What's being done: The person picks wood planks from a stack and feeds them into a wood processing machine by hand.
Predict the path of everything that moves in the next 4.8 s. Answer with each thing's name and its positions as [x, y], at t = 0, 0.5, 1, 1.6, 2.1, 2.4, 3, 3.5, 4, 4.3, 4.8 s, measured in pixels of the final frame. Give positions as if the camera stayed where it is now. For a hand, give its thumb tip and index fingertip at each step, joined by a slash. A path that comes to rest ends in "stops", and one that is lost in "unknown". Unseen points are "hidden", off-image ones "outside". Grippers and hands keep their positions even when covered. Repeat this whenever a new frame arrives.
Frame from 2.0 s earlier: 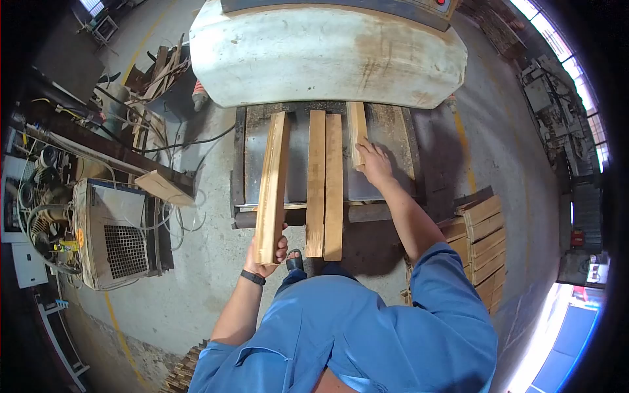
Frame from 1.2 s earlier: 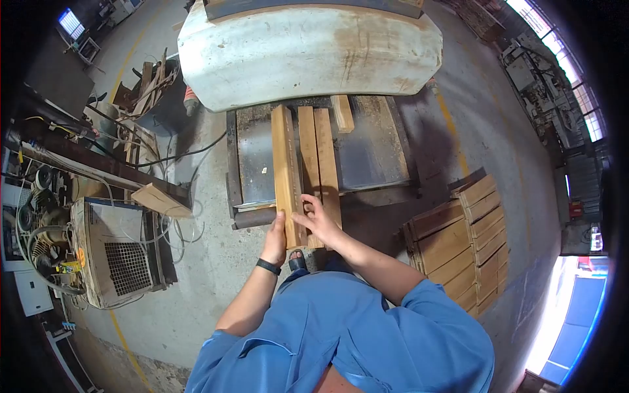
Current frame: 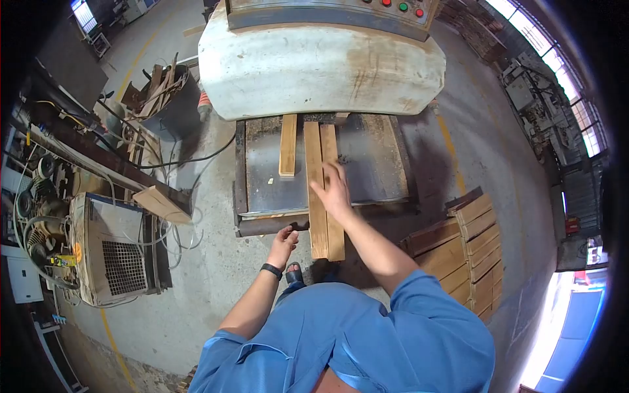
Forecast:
wood plank: [316, 187] [315, 186] [310, 189] [303, 193] [303, 190] [311, 188] [325, 166] [329, 134] [328, 127] [327, 124] [321, 117]
wood plank: [332, 189] [341, 189] [350, 173] [346, 146] [347, 143] [347, 143] [347, 143] [345, 124] [345, 122] [345, 122] [340, 114]
left hand: [297, 232]/[292, 227] [319, 233]/[310, 232] [307, 236]/[299, 235] [282, 230]/[302, 231] [293, 231]/[314, 223] [293, 231]/[305, 231] [315, 232]/[311, 226] [295, 237]/[294, 232] [296, 237]/[293, 234] [305, 233]/[301, 227] [306, 217]/[302, 211]
right hand: [313, 183]/[326, 165] [348, 232]/[344, 229] [358, 243]/[360, 220] [348, 180]/[348, 161] [302, 193]/[297, 189] [308, 197]/[306, 193] [332, 227]/[330, 199] [337, 155]/[340, 136] [342, 139]/[351, 134] [333, 131]/[336, 127] [330, 118]/[330, 114]

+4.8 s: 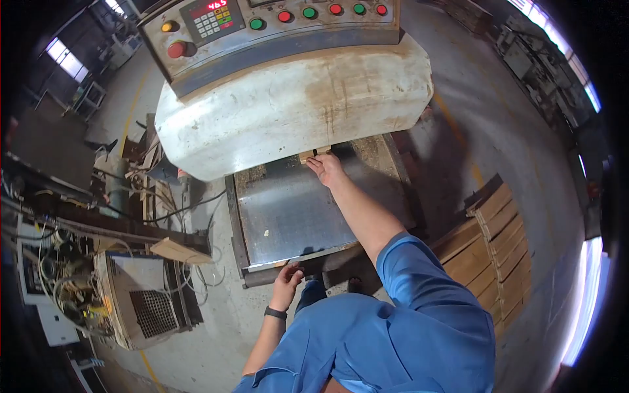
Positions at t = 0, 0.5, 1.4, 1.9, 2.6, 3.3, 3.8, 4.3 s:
left hand: [300, 272]/[298, 264] [296, 236]/[300, 229] outside outside unknown
right hand: [314, 157]/[315, 150] [363, 192]/[361, 186] outside outside outside outside outside unknown

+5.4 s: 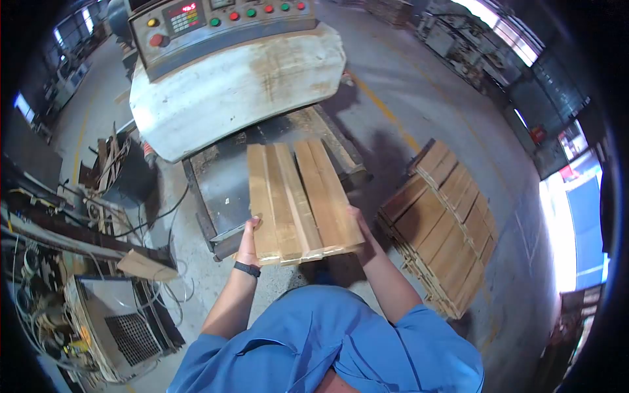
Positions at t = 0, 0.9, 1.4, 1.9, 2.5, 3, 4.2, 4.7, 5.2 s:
wood plank: [260, 203] [235, 202] [232, 202] [236, 203] stops
wood plank: [281, 203] [251, 199] [251, 199] [251, 199] [251, 199] [251, 199] [254, 202] stops
wood plank: [298, 201] [265, 193] [265, 193] [265, 193] [265, 193] [265, 193] [270, 184] [256, 186] [243, 139]
wood plank: [318, 196] [288, 176] [288, 176] [288, 176] [285, 164] [252, 125] stops
wood plank: [336, 193] [310, 146] [308, 152] [293, 132] [286, 124] [286, 124] hidden hidden hidden
left hand: [255, 218]/[272, 216] [249, 235]/[247, 240] [251, 240]/[249, 242] [251, 238]/[249, 241] [251, 240]/[249, 241] [252, 239]/[249, 239] [264, 241]/[255, 244] stops
right hand: [351, 206]/[333, 207] [330, 192]/[336, 174] [340, 209]/[330, 191] [310, 159]/[301, 142] [300, 215]/[306, 211] [288, 171]/[293, 154] [296, 220]/[307, 209] [294, 253]/[285, 223] [270, 194]/[271, 175]

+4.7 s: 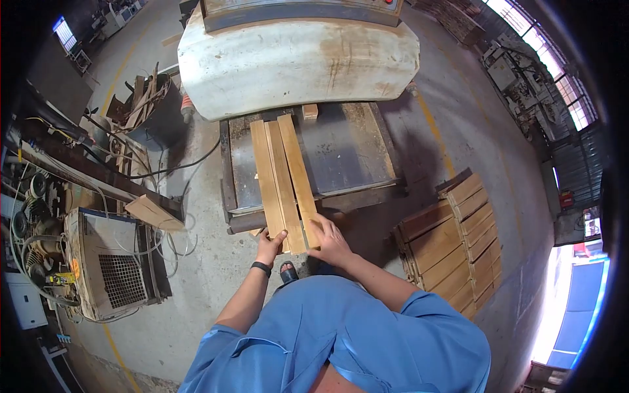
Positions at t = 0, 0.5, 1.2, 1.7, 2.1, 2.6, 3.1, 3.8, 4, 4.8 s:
wood plank: [266, 185] [267, 184] [260, 181] [321, 164] [329, 177] [323, 173] [319, 179] [291, 186] [290, 186] [298, 176]
wood plank: [284, 187] [284, 187] [279, 183] [339, 169] [358, 177] [347, 167] [346, 174] [333, 166] [334, 168] [314, 176]
wood plank: [300, 180] [301, 127] [301, 127] [301, 127] [301, 127] [301, 127] [301, 127] hidden hidden hidden
left hand: [285, 232]/[273, 229] [283, 232]/[272, 229] [274, 224]/[270, 233] [317, 217]/[307, 220] [308, 203]/[332, 213] [310, 201]/[328, 205] [311, 213]/[312, 214] [286, 225]/[283, 221] [285, 224]/[284, 220] [308, 223]/[293, 208]
right hand: [312, 251]/[313, 220] [306, 185]/[312, 165] [286, 231]/[292, 220] [328, 227]/[332, 214] [356, 224]/[369, 213] [350, 221]/[366, 200] [355, 213]/[351, 215] [358, 220]/[363, 200] [358, 222]/[367, 202] [321, 222]/[328, 206]

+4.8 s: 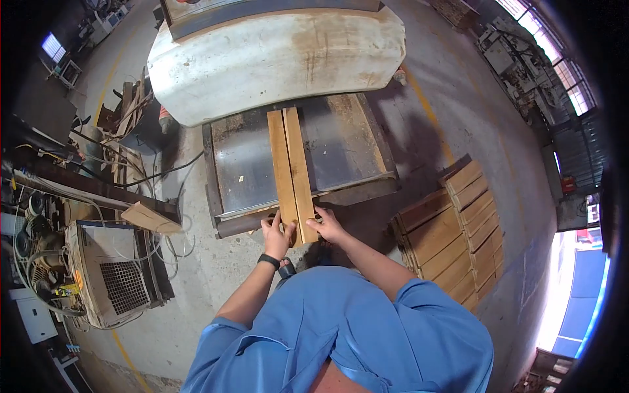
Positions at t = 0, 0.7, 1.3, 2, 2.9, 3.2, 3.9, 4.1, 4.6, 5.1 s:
wood plank: [281, 177] [285, 150] [282, 123] [278, 110] hidden hidden hidden hidden hidden hidden
wood plank: [299, 175] [302, 152] [300, 129] [297, 117] hidden hidden hidden hidden hidden hidden
left hand: [293, 225]/[278, 210] [306, 206]/[309, 189] [303, 163]/[304, 142] [296, 140]/[298, 121] [291, 123]/[294, 107] [344, 152]/[349, 131] outside outside outside outside
right hand: [306, 223]/[314, 206] [359, 233]/[362, 225] [388, 260]/[389, 258] [371, 245]/[372, 242] [345, 305]/[349, 303] [324, 342]/[328, 341] outside outside outside outside

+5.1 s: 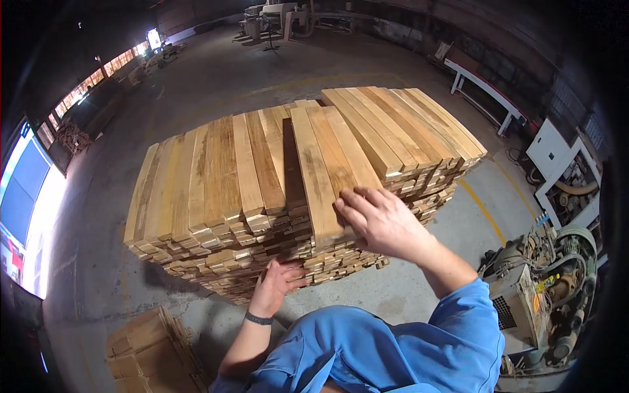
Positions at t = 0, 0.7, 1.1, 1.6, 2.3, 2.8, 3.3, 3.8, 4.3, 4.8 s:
wood plank: [313, 177] [310, 180] [305, 207] [229, 356] outside outside outside outside outside hidden
pair of wood planks: [345, 169] [353, 177] [346, 194] [253, 359] hidden outside outside stops
left hand: [273, 262]/[290, 251] [323, 214]/[322, 210] [330, 255]/[322, 241] outside/[273, 384] outside outside outside outside outside outside
right hand: [361, 233]/[343, 201] [374, 211]/[358, 202] [382, 241]/[361, 225] [331, 360]/[295, 342] outside outside outside stops

